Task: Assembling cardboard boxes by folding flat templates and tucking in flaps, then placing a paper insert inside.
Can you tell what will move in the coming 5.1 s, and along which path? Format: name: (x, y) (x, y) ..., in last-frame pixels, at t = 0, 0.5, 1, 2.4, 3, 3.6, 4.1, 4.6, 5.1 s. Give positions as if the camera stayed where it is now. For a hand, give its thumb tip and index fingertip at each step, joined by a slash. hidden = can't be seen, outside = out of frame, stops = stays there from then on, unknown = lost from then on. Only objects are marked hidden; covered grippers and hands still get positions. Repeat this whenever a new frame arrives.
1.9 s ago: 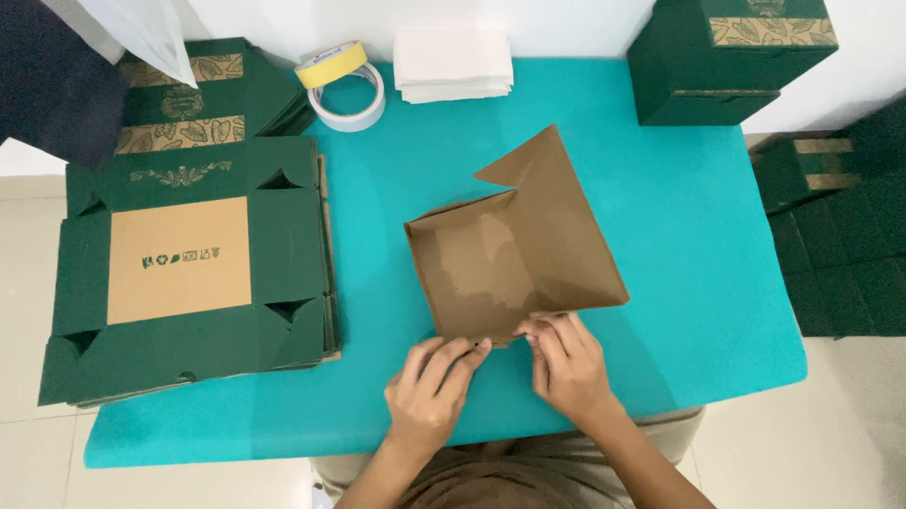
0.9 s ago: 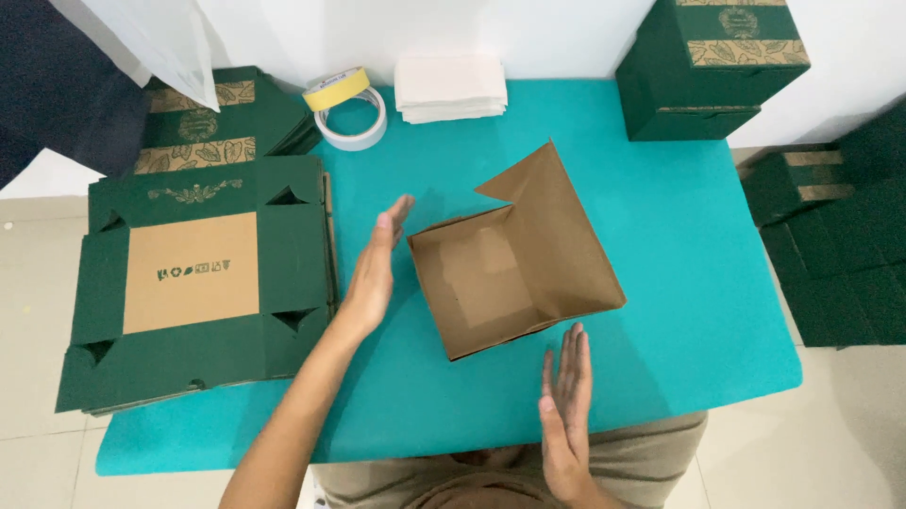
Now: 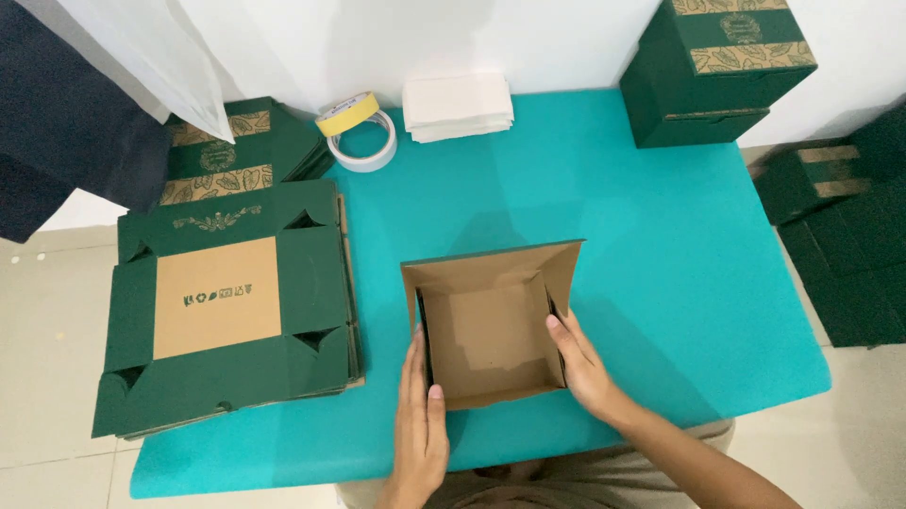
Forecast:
white paper insert: (456, 100) (456, 100) (456, 100) (448, 95) (466, 64) (521, 367) (475, 336) stops
left hand: (435, 386)/(423, 336) (393, 384)/(394, 330) (398, 369)/(403, 324) (406, 367)/(410, 324) (403, 366)/(412, 326) (414, 382)/(410, 331) (432, 384)/(410, 333) (433, 383)/(412, 335) (424, 305)/(393, 236)
right hand: (553, 325)/(544, 294) (590, 282)/(582, 254) (460, 114)/(453, 83) (468, 132)/(474, 103) (495, 72)/(496, 66) (565, 432)/(542, 396) (504, 370)/(492, 364) (511, 379)/(482, 359) (563, 295)/(573, 200)

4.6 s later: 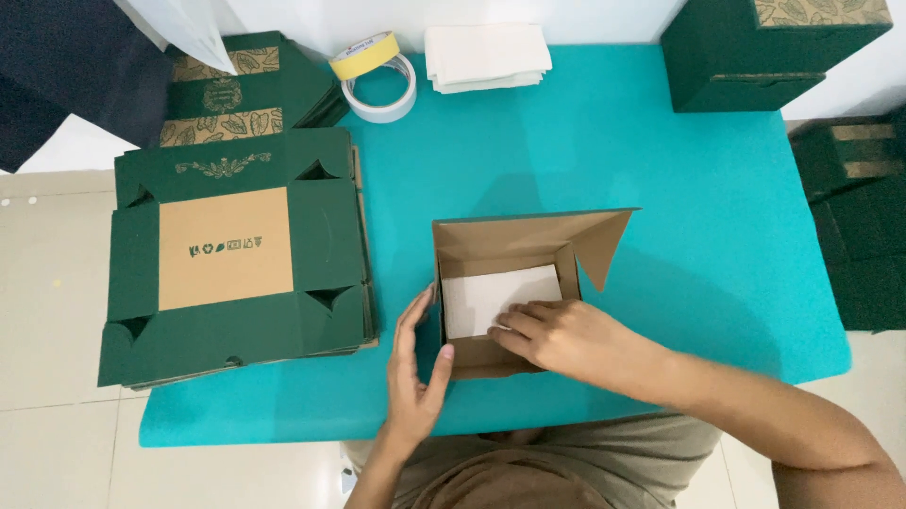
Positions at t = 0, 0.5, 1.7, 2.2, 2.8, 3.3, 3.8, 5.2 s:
green cardboard box with leaf-patterned lid: (510, 290) (525, 285) (521, 309) (520, 311) (519, 312) (517, 312) (515, 307) (511, 306)
left hand: (450, 347)/(429, 296) (453, 267)/(425, 189) (453, 364)/(442, 311) (441, 365)/(444, 315) (444, 369)/(445, 312) (443, 367)/(445, 312) (433, 358)/(439, 306) (458, 369)/(449, 323)
right hand: (531, 347)/(502, 325) (601, 263)/(623, 159) (591, 337)/(584, 313) (586, 344)/(579, 318) (586, 344)/(580, 320) (598, 350)/(580, 321) (597, 348)/(579, 319) (578, 364)/(565, 340)

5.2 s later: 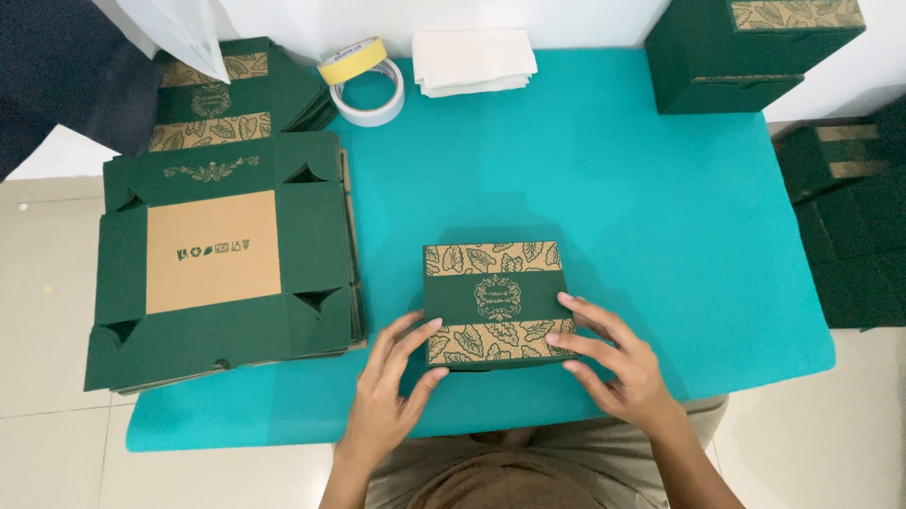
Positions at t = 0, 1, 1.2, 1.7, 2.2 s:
left hand: (444, 368)/(436, 323) (446, 371)/(438, 327) (442, 365)/(439, 328) (472, 289)/(467, 227) (435, 321)/(410, 262)
right hand: (563, 362)/(550, 339) (562, 363)/(547, 344) (559, 363)/(547, 345) (511, 287)/(527, 230) (562, 330)/(590, 264)

